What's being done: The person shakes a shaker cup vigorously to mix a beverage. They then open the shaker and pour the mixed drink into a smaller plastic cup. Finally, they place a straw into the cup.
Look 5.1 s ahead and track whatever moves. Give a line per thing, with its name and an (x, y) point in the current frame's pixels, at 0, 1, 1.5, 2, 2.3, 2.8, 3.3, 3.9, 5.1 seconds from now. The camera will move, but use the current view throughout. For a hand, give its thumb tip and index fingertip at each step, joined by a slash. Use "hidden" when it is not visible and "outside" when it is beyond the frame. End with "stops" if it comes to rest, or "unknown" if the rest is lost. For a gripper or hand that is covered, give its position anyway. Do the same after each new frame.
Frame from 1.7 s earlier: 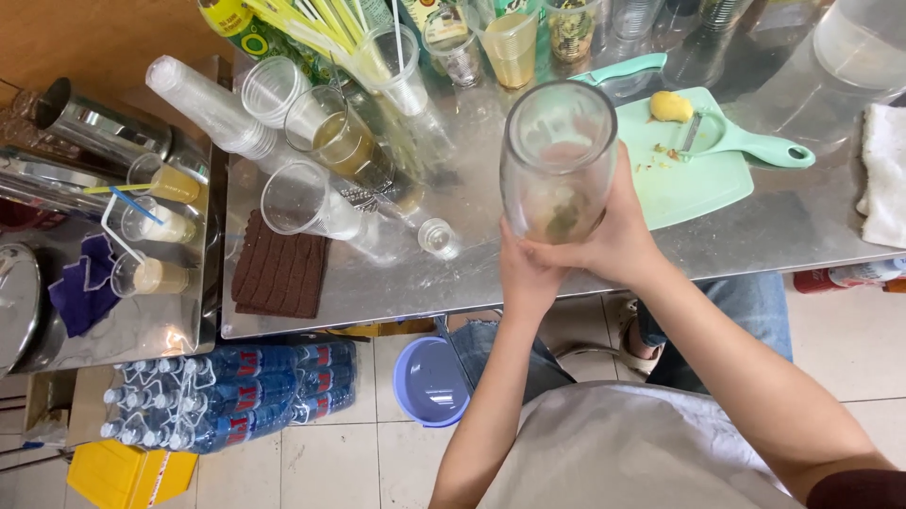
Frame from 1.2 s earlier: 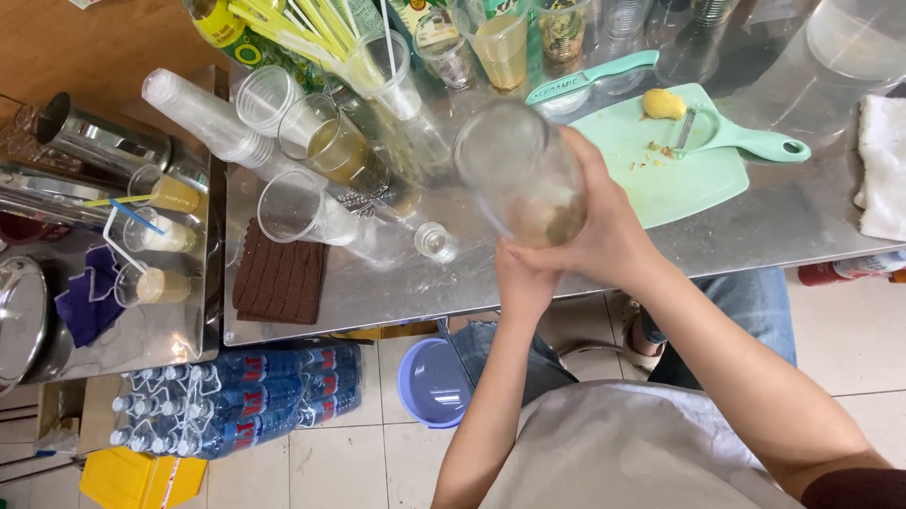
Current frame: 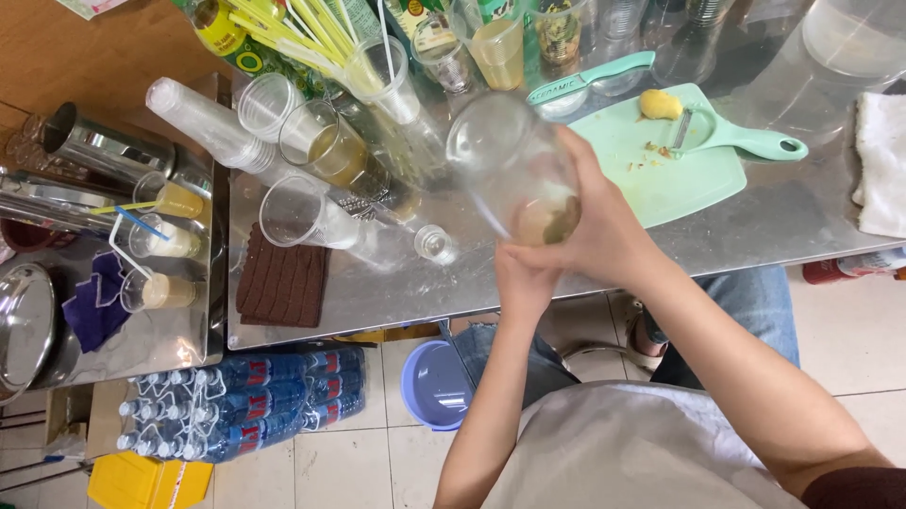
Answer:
clear plastic shaker: (515, 170) (513, 188) (559, 171) (513, 168) (553, 157) (510, 184) (556, 168) (521, 173) (509, 177)
left hand: (582, 250)/(521, 208) (577, 245)/(529, 208) (573, 243)/(535, 213) (577, 242)/(537, 215) (569, 244)/(536, 222) unknown
right hand: (510, 257)/(545, 122) (507, 254)/(551, 127) (519, 247)/(576, 131) (505, 252)/(550, 121) (509, 247)/(565, 114) (501, 254)/(544, 131) (508, 248)/(562, 149) (509, 253)/(556, 127) (508, 256)/(543, 128)

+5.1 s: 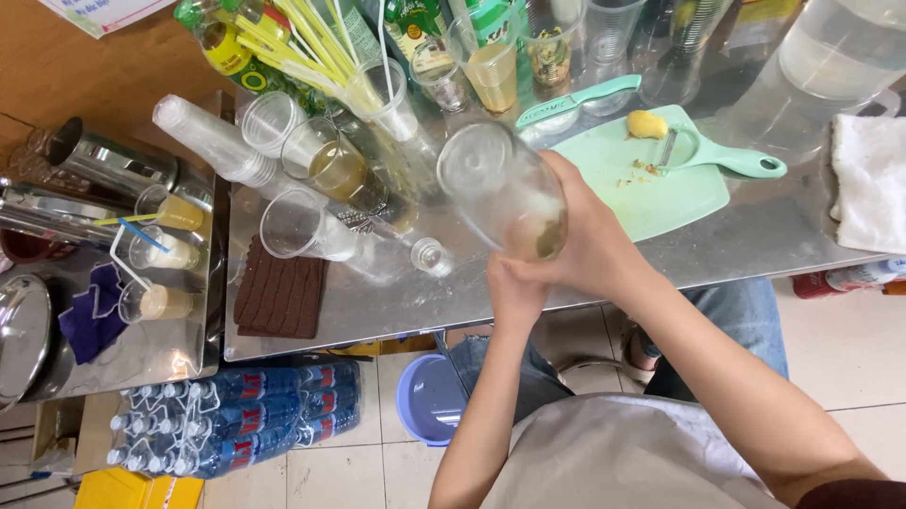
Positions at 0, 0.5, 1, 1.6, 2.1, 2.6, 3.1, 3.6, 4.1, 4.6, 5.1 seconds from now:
clear plastic shaker: (504, 191) (512, 205) (543, 194) (595, 177) (601, 166) (609, 151) (637, 137) (658, 141) (638, 159) (665, 143) (670, 172)
small plastic cup: hidden hidden hidden (528, 265) (535, 255) (542, 247) stops
left hand: (566, 255)/(531, 227) (565, 251)/(532, 227) (562, 248)/(531, 227) (573, 249)/(524, 218) (578, 258)/(525, 216) stops
right hand: (502, 266)/(536, 145) (506, 261)/(548, 149) (516, 264)/(563, 164) (518, 258)/(577, 152) (525, 243)/(599, 129) (532, 230)/(617, 118) (562, 202)/(638, 111) (560, 213)/(656, 115) (547, 234)/(655, 129) (614, 175)/(668, 125) (736, 144)/(638, 152)

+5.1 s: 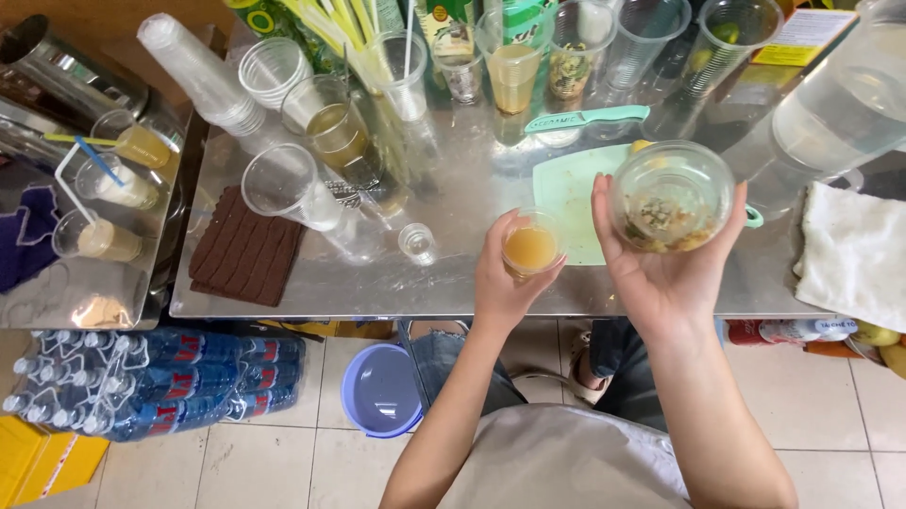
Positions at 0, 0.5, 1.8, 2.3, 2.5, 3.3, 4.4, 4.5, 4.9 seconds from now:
clear plastic shaker: (672, 198) (727, 224) (741, 212) (662, 165) (638, 170) (618, 136) (649, 191) (659, 203) (714, 258)
small plastic cup: (529, 246) (530, 246) (509, 249) (523, 253) (522, 254) (527, 252) (530, 245) (525, 244) (382, 243)
left hand: (565, 263)/(517, 211) (562, 263)/(520, 214) (552, 266)/(518, 216) (557, 262)/(513, 212) (557, 266)/(511, 214) (562, 262)/(517, 218) (565, 259)/(516, 210) (557, 257)/(514, 212) (428, 250)/(371, 217)
right hand: (743, 182)/(643, 174) (794, 228)/(662, 192) (716, 259)/(695, 189) (599, 215)/(672, 152) (565, 224)/(651, 151) (553, 208)/(629, 114) (721, 163)/(627, 158) (728, 183)/(642, 163) (746, 240)/(696, 217)

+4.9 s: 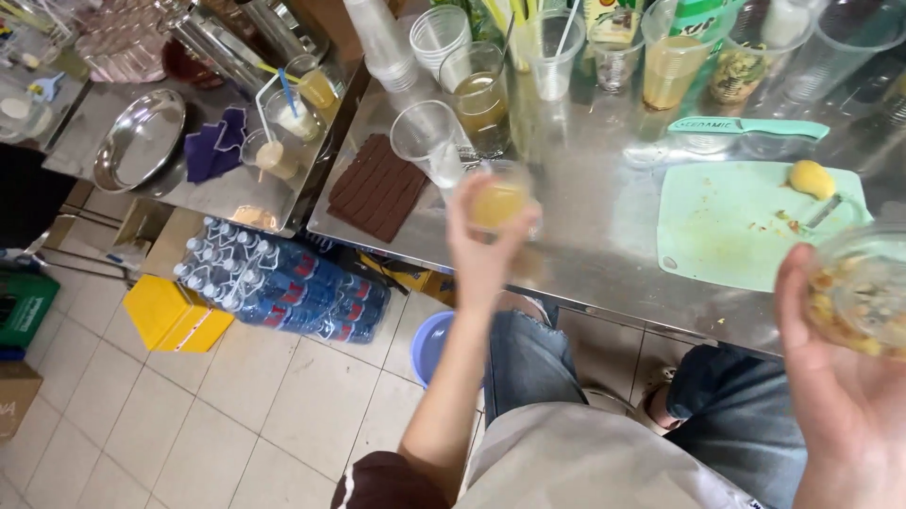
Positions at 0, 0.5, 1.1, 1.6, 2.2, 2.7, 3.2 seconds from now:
clear plastic shaker: (864, 297) (854, 303) (876, 306) (902, 338) (904, 324) (856, 322) (851, 324)
small plastic cup: (497, 202) (451, 213) (461, 210) stops
white bendy straw: (568, 28) (568, 28) (568, 28) outside outside (415, 179) (436, 203)
left hand: (539, 217)/(494, 176) (478, 221)/(440, 186) (469, 224)/(420, 198) outside outside (404, 172)/(418, 158) (431, 212)/(438, 211)
right hand: outside/(853, 250) (890, 304)/(861, 264) outside/(871, 261) outside outside/(892, 286) outside/(854, 286) outside/(855, 286)

